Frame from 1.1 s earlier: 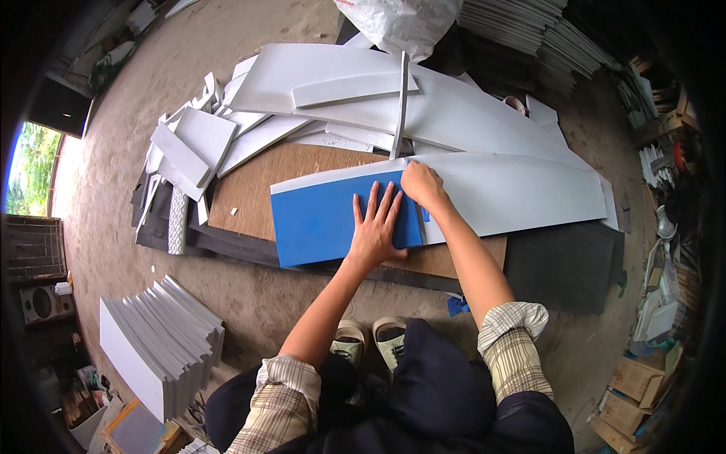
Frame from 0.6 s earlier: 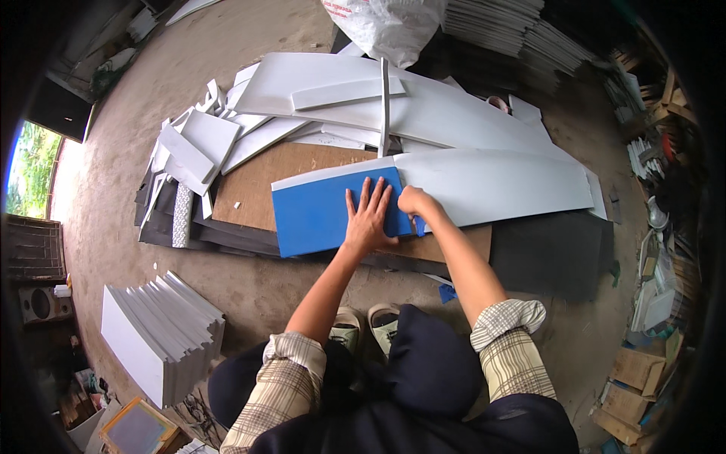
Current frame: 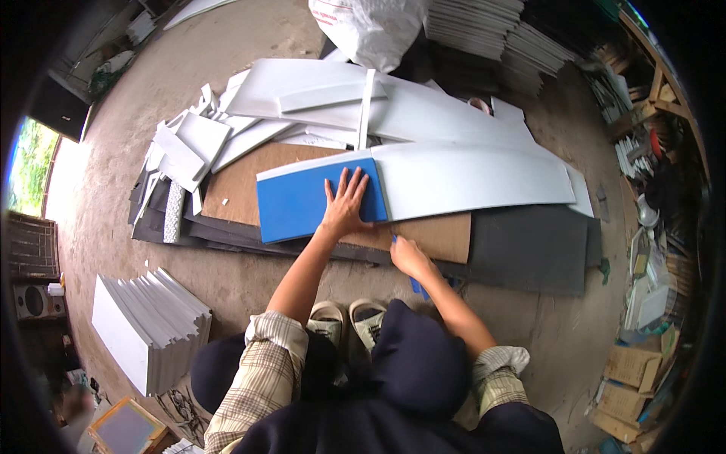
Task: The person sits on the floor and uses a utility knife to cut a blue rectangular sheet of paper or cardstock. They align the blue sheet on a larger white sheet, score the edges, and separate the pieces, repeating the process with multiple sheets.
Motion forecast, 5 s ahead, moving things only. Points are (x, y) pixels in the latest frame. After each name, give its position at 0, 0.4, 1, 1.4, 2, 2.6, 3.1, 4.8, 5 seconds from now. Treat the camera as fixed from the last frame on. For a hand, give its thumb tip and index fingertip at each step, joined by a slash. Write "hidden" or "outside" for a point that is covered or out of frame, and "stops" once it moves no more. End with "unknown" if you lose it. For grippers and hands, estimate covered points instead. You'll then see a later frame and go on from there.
blue rectangular board: (321, 199) (310, 196) (225, 177) stops
blue utility knife: (396, 242) (406, 193) (410, 176) (421, 181) (422, 162) (403, 187) (394, 183) (394, 198) (398, 221)
long white foam sheet: (454, 179) (454, 179) (432, 182) (433, 195) (436, 141) (424, 158) (426, 160) (433, 156) (473, 188)
left hand: (373, 227)/(367, 175) (364, 226)/(364, 194) (351, 171)/(347, 148) (368, 179)/(364, 167) (368, 150)/(367, 136) (376, 163)/(374, 154) (377, 171)/(374, 162) (371, 166)/(365, 157) (367, 159)/(364, 146)
right hand: (394, 243)/(401, 246) (398, 186)/(402, 191) (410, 185)/(409, 170) (419, 193)/(422, 173) (418, 178)/(428, 169) (403, 199)/(410, 205) (392, 193)/(400, 200) (382, 207)/(389, 211) (388, 232)/(395, 236)

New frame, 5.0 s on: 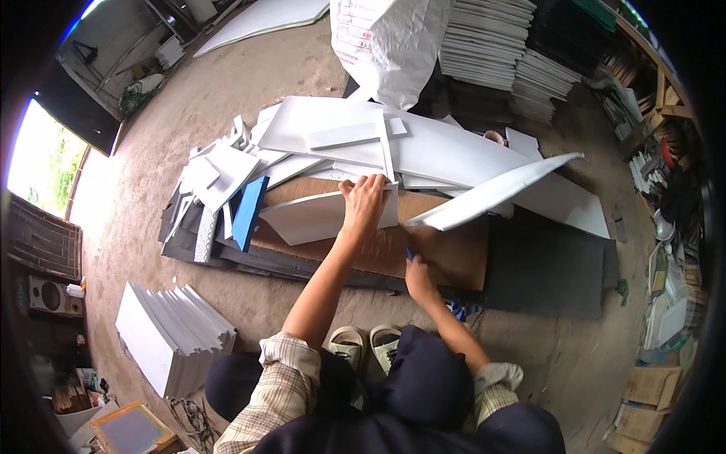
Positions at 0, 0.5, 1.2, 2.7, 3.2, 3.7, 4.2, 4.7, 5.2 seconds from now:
blue rectangular board: (250, 211) (250, 211) (248, 206) (330, 230) (330, 233) (329, 234) (330, 235) (327, 217) (325, 218)
blue utility knife: (410, 253) (442, 263) (402, 194) (403, 199) (402, 199) (399, 203) (396, 206) (404, 192) (399, 193)
short white foam panel: (327, 215) (318, 220) (335, 222) (313, 204) (319, 200) (321, 199) (322, 199) (318, 190) (318, 198)
left hand: (379, 196)/(376, 183) (333, 229)/(336, 201) (235, 233)/(235, 232) (278, 254)/(273, 243) (277, 254)/(273, 243) (276, 254)/(273, 244) (278, 255)/(273, 244) (276, 247)/(264, 232) (274, 243)/(264, 230)
right hand: (400, 263)/(407, 267) (442, 272)/(450, 276) (385, 208)/(395, 205) (388, 222)/(400, 210) (387, 226)/(399, 213) (384, 230)/(396, 215) (385, 232)/(395, 218) (383, 215)/(393, 200) (381, 215)/(392, 199)

